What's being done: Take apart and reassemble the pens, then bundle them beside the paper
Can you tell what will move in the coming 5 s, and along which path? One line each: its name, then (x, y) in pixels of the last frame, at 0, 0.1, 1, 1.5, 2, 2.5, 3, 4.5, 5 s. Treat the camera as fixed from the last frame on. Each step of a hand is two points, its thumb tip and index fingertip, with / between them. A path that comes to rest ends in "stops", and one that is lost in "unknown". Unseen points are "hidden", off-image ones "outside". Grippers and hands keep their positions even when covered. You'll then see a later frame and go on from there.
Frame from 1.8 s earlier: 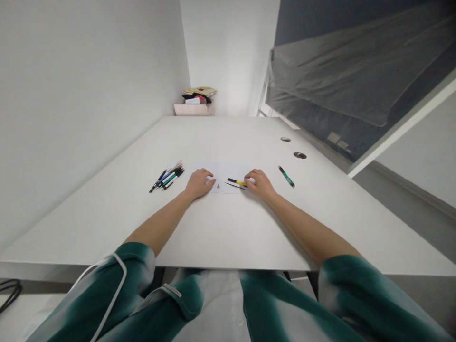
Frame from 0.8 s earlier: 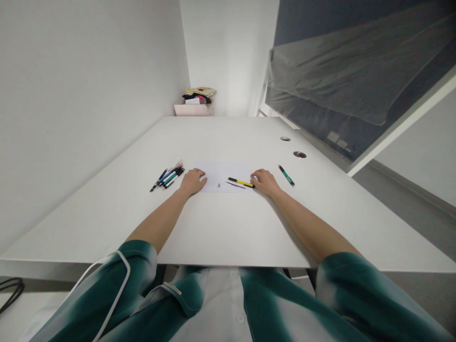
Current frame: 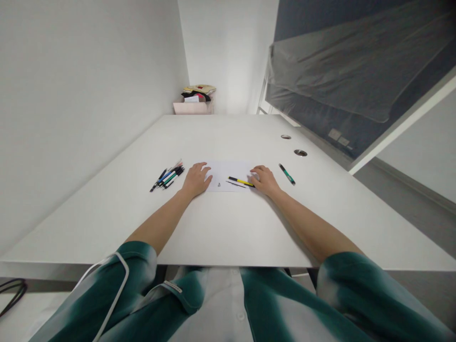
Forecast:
left hand: (211, 177)/(211, 170) (221, 183)/(222, 176) (223, 186)/(225, 187) (222, 185)/(223, 187) (223, 186)/(224, 187) (226, 186)/(228, 187) (224, 186)/(226, 181) (224, 186)/(226, 185) (227, 186)/(229, 185)
right hand: (251, 177)/(249, 172) (247, 180)/(243, 177) (239, 185)/(237, 185) (239, 186)/(236, 186) (237, 186)/(235, 187) (236, 186)/(233, 186) stops

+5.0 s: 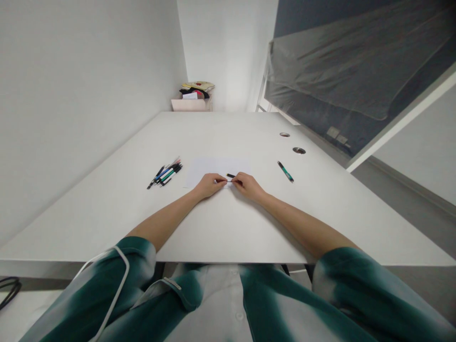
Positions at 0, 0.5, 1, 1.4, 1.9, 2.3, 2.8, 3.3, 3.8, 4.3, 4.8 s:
yellow pen with black grip: (232, 176) (232, 176) (238, 178) (242, 176) (242, 176) (237, 178) stops
thin ink refill: (229, 181) (226, 178) (221, 176) (220, 174) (218, 174) (218, 177) (220, 177) hidden hidden hidden hidden
left hand: (225, 183)/(228, 183) (220, 180)/(222, 181) (215, 177)/(217, 177) (211, 175)/(213, 175) (210, 175)/(212, 175) (216, 178)/(218, 178) (219, 179)/(223, 177) stops
right hand: (235, 183)/(230, 185) (236, 180)/(233, 180) (240, 179)/(238, 178) (246, 177)/(241, 177) (245, 177)/(241, 177) (240, 180)/(236, 179) (239, 181)/(235, 179) stops

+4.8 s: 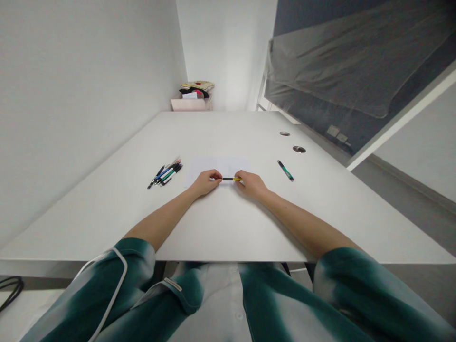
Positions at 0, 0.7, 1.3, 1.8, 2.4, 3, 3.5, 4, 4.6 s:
right hand: (237, 182)/(234, 178) (236, 181)/(234, 177) (237, 180)/(234, 179) (236, 181)/(234, 179) (236, 181)/(233, 180) (238, 181)/(234, 179) (236, 181)/(233, 180) (236, 181)/(233, 179) (250, 161)/(242, 166)

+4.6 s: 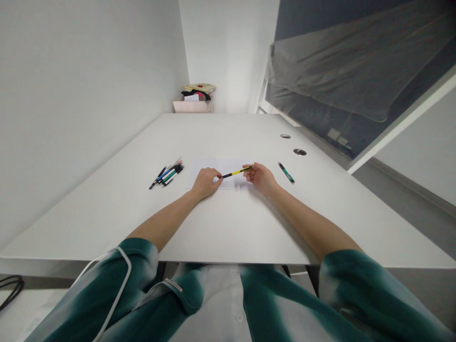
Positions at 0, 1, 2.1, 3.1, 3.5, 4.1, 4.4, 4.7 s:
yellow pen with black grip: (237, 172) (237, 173) (255, 172) (247, 177) (241, 174) (238, 173) (233, 176) (228, 182)
small pen tip cone: (222, 178) (224, 177) hidden (231, 182) (224, 178) (222, 176) (217, 173) (216, 172)
left hand: (221, 179)/(221, 180) (224, 179)/(224, 179) (221, 184)/(220, 178) (229, 184)/(232, 183) (225, 180)/(226, 180) (222, 178)/(223, 179) (216, 173)/(218, 178) (216, 172)/(218, 176)
right hand: (252, 163)/(244, 168) (247, 165)/(240, 169) (244, 176)/(247, 179) (232, 180)/(232, 181) (255, 158)/(241, 173) (252, 161)/(244, 170) (242, 177)/(240, 179) (236, 190)/(236, 191)

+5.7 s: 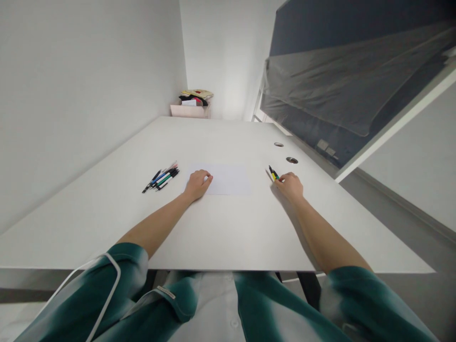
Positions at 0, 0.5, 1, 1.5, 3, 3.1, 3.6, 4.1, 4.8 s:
left hand: (211, 177)/(211, 179) (209, 178)/(209, 180) (209, 180)/(209, 180) (209, 180)/(209, 181) (209, 184)/(206, 178) (209, 184)/(207, 178) (204, 181)/(201, 176) (176, 173)/(173, 171) (175, 170)/(174, 170)
right hand: (277, 182)/(277, 184) (279, 184)/(280, 186) (280, 183)/(280, 183) (279, 182)/(277, 181) (239, 186)/(239, 182) stops

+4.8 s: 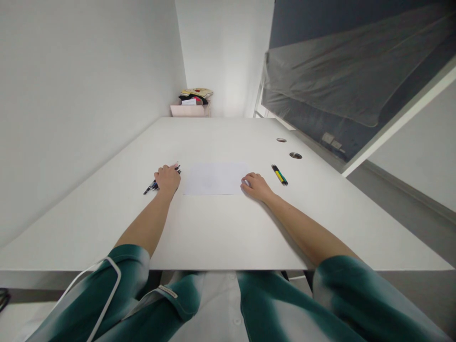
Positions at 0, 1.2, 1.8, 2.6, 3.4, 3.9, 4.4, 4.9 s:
left hand: (175, 170)/(175, 171) (214, 176)/(213, 174) (213, 177)/(210, 176) stops

